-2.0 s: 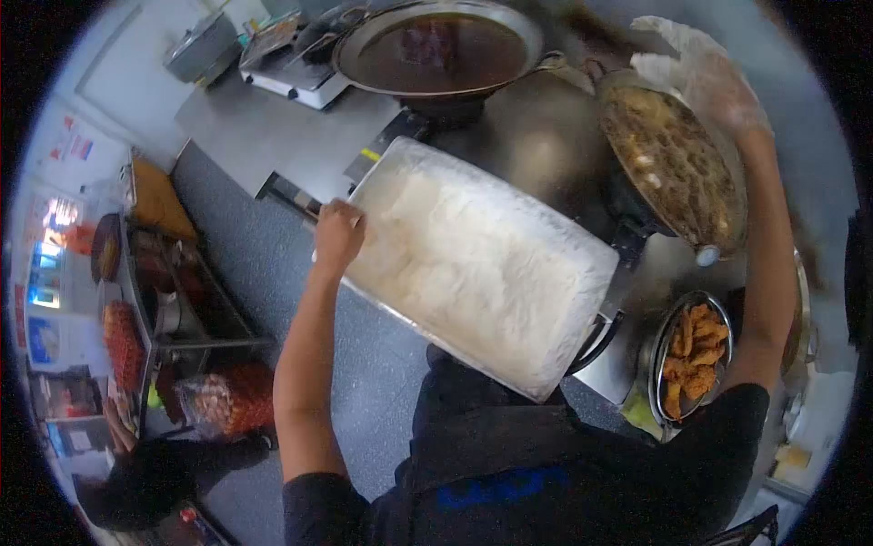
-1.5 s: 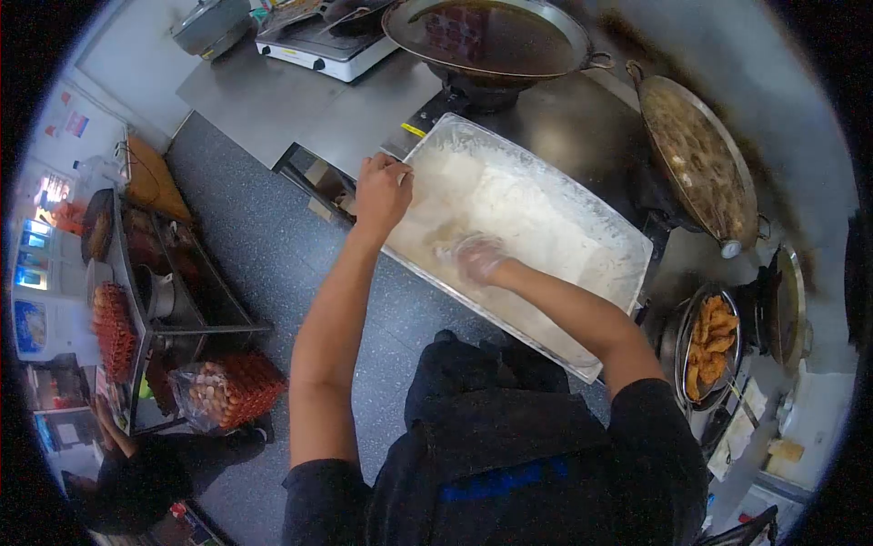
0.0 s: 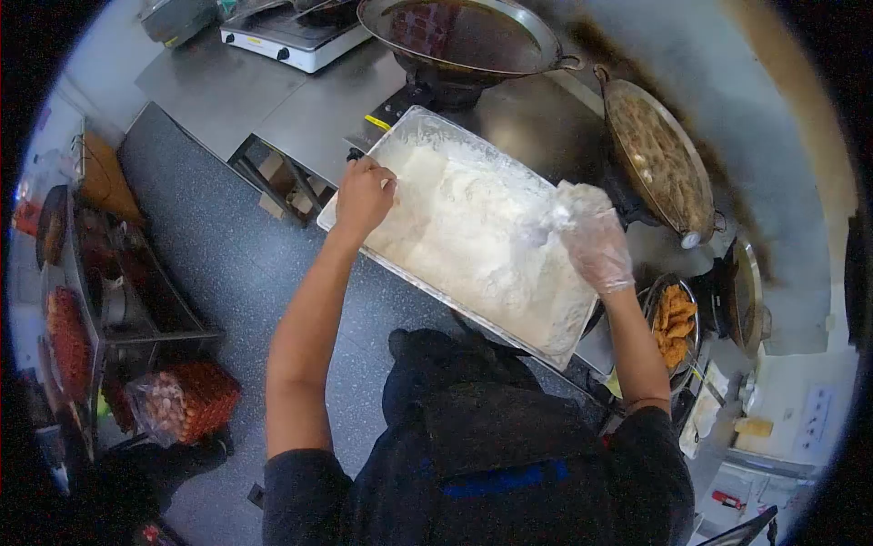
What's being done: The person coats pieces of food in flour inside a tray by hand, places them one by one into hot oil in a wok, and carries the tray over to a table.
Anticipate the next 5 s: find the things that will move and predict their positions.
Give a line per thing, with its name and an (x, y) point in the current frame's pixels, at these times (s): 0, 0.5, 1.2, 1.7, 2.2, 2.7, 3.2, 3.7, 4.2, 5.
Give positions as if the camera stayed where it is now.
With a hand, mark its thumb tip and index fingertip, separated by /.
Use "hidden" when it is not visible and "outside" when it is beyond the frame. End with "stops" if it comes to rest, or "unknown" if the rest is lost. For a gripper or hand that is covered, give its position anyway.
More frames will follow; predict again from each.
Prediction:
rectangular metal flour tray: (467, 235) (463, 235) (493, 231) (507, 238) (512, 239) (503, 241) (503, 239) (486, 228) (484, 219) (483, 219)
flour-coated food piece: (540, 227) (538, 239) (544, 236) (684, 157) (699, 203) (677, 205) stops
left hand: (390, 185)/(391, 180) (395, 189)/(397, 185) (403, 193)/(400, 188) (414, 208)/(410, 202) (427, 215)/(425, 207) (412, 210)/(406, 202) (384, 180)/(382, 172) (367, 185)/(366, 176) (380, 203)/(376, 198) (382, 200)/(379, 198)
right hand: (564, 230)/(567, 200) (558, 238)/(562, 212) (575, 233)/(580, 212) (741, 167)/(731, 156) (725, 199)/(727, 195) (749, 208)/(750, 196) (488, 279)/(478, 239) (471, 265)/(459, 244) (437, 208)/(446, 184) (467, 243)/(466, 239)

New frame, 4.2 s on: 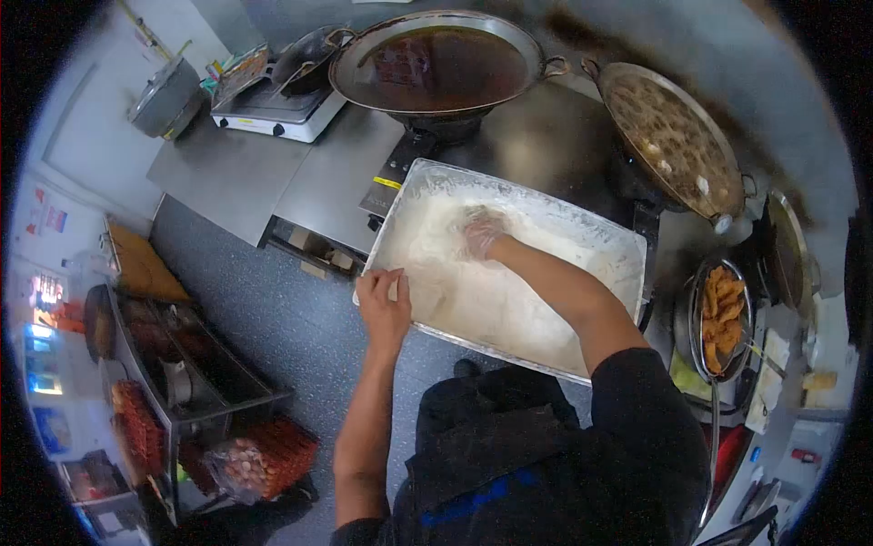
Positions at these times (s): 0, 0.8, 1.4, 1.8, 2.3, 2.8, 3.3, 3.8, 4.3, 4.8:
rectangular metal flour tray: (507, 270) (506, 271) (509, 281) (511, 275) (526, 281) (535, 281) (535, 281) (535, 385) (586, 545) outside
left hand: (404, 278)/(399, 274) (405, 276)/(401, 274) (424, 260)/(423, 258) (405, 323)/(404, 317) (387, 323)/(382, 322) (380, 296)/(360, 278) (378, 296)/(380, 276) (367, 404)/(365, 384) (506, 523)/(521, 510) outside
right hand: (465, 257)/(468, 230) (499, 289)/(499, 282) (581, 288)/(574, 281) (582, 367)/(581, 363) (613, 376)/(616, 371) (625, 389)/(635, 390) (617, 364)/(620, 357) (616, 445)/(619, 437) outside outside

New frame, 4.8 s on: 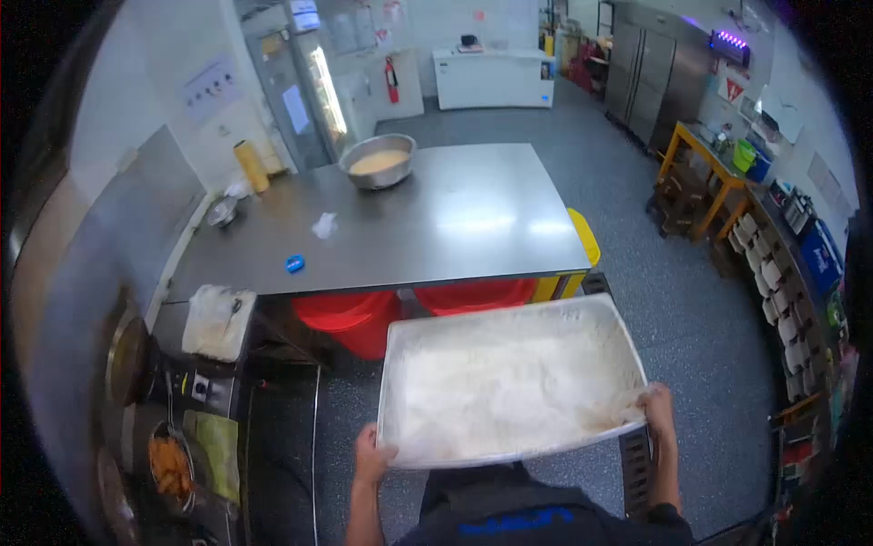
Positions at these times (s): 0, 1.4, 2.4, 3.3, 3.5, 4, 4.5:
rectangular metal flour tray: (509, 382) (474, 154) stops
left hand: (395, 451)/(388, 430) (412, 194)/(408, 198) outside outside outside (272, 526)/(275, 525) (319, 333)/(317, 329)
right hand: (639, 398)/(637, 394) (551, 158)/(556, 156) (404, 414)/(406, 412) outside outside (509, 488)/(513, 486) (503, 419)/(510, 417)

